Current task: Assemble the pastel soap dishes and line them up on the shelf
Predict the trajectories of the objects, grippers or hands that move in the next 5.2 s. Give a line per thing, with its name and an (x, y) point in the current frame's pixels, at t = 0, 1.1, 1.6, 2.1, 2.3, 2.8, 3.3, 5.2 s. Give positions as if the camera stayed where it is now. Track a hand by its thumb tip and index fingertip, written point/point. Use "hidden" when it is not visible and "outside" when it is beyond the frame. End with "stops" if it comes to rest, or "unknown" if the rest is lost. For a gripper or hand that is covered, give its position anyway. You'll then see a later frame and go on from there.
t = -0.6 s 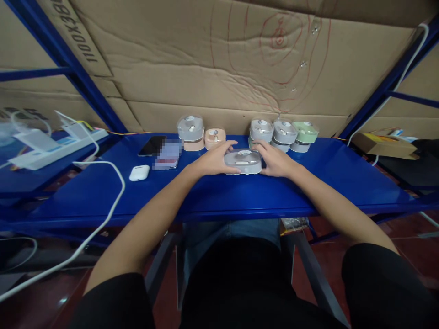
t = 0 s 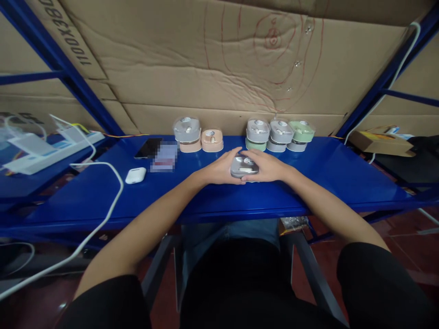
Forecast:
gray soap dish tray: (244, 167) (236, 148) (241, 153) (247, 170) (248, 172) (249, 170) (250, 170) (245, 161)
clear soap dish lid: (244, 162) (270, 153) (270, 156) (271, 153) (271, 153) (271, 149) (268, 142) (245, 155)
cream soap dish base: hidden (243, 173) (243, 173) (243, 173) (247, 184) (249, 181) (250, 180) (245, 171)
left hand: (244, 183)/(242, 148) (235, 151)/(232, 158) (238, 156)/(235, 160) (242, 183)/(247, 164) (243, 189)/(250, 169) (246, 184)/(252, 168) (243, 183)/(252, 171) (240, 160)/(236, 147)
right hand: (241, 179)/(237, 154) (266, 165)/(266, 152) (265, 166)/(264, 153) (265, 164)/(266, 153) (265, 164)/(265, 153) (263, 161)/(265, 147) (260, 156)/(264, 137) (243, 174)/(242, 148)

